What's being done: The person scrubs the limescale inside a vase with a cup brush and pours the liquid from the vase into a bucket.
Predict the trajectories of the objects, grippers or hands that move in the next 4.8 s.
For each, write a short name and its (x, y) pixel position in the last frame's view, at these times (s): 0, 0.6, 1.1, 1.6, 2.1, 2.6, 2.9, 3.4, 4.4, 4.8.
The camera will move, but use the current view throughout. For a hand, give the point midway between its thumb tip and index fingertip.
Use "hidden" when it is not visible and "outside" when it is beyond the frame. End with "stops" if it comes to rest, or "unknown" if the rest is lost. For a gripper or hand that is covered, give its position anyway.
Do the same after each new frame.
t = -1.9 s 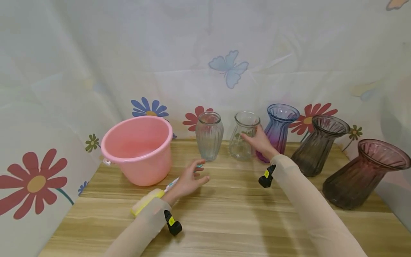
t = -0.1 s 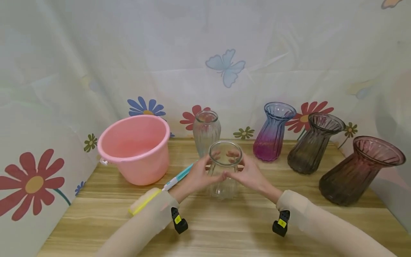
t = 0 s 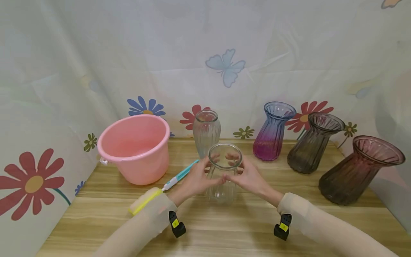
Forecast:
clear glass vase with flared mouth: (223, 175) (223, 183) stops
yellow sponge cup brush with teal handle: (162, 191) (162, 191) (162, 191) (162, 190) (162, 190) (167, 187) (167, 181) (170, 166) (170, 134) (184, 143)
left hand: (226, 165) (226, 174) (205, 166) (200, 166) (199, 165) (203, 152) (205, 139) (173, 125) (116, 123) (136, 115)
right hand: (228, 163) (228, 172) (229, 176) (230, 178) stops

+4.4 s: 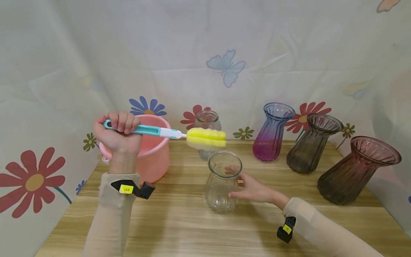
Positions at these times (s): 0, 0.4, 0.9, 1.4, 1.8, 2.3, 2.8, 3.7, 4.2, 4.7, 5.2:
yellow sponge cup brush with teal handle: (172, 133) (186, 141) (203, 140) (218, 155) (223, 169) (222, 164) (218, 143) (224, 168) (222, 168) (223, 161) (221, 147)
left hand: (119, 122) (139, 114) (176, 101) (211, 115) (223, 132) (222, 126) (214, 98) (229, 134) (226, 133) (230, 122) (225, 106)

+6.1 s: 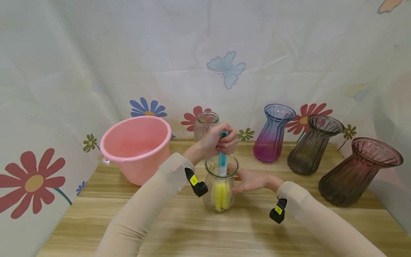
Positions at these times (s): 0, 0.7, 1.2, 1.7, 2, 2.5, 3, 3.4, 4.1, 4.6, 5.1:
yellow sponge cup brush with teal handle: (223, 171) (223, 150) (223, 160) (224, 168) (224, 168) (224, 158) (223, 152) (227, 168) (224, 167) (221, 144) (224, 157)
left hand: (229, 136) (228, 110) (227, 123) (227, 135) (227, 134) (228, 118) (227, 115) (234, 135) (230, 131) (223, 102) (227, 119)

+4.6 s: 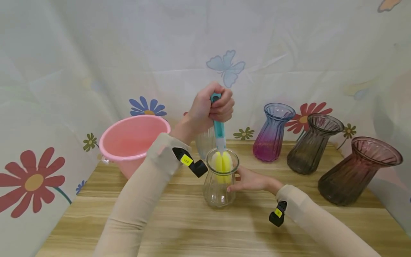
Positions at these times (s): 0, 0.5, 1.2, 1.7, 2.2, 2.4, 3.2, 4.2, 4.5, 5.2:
yellow sponge cup brush with teal handle: (220, 143) (223, 156) (224, 167) (221, 160) (222, 143) (221, 149) hidden (213, 144) (206, 144) (156, 133)
left hand: (223, 101) (227, 118) (229, 133) (227, 122) (224, 100) (222, 108) unknown

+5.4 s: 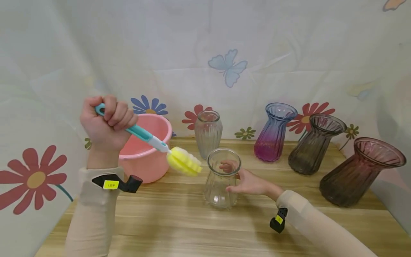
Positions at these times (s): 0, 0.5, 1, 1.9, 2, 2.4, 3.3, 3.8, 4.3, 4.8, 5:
clear glass vase with flared mouth: (222, 179) (222, 179) (222, 179) (222, 179) (222, 179) (222, 180) (221, 180) (221, 178) (213, 163) (200, 128) (198, 122)
yellow sponge cup brush with teal handle: (157, 143) (162, 161) (166, 175) (168, 184) (168, 186) (167, 188) stops
left hand: (113, 109) (177, 120) (197, 133) (202, 157) (202, 160) (203, 160) (158, 132) (114, 130) (111, 137) stops
right hand: (226, 174) (226, 174) (226, 174) (226, 173) (226, 174) (226, 173) (226, 176) (223, 175) (216, 158) (205, 131) (198, 121)

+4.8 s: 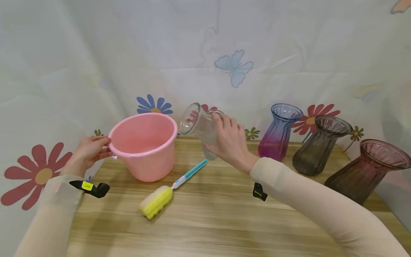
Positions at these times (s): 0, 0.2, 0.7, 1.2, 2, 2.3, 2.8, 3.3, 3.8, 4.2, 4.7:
clear glass vase with flared mouth: (207, 127) (205, 122) (191, 108) (190, 109) (190, 121) (199, 143) (218, 159) (232, 162) (240, 154) (242, 146) (241, 140)
left hand: (117, 137) (117, 137) (117, 137) (117, 137) (172, 126) (196, 144) (216, 158) (230, 158) (234, 157) (229, 166) (223, 171)
right hand: (212, 130) (205, 121) (189, 108) (186, 112) (196, 125) (204, 144) (222, 156) (236, 158) (245, 152) (247, 147) (248, 138)

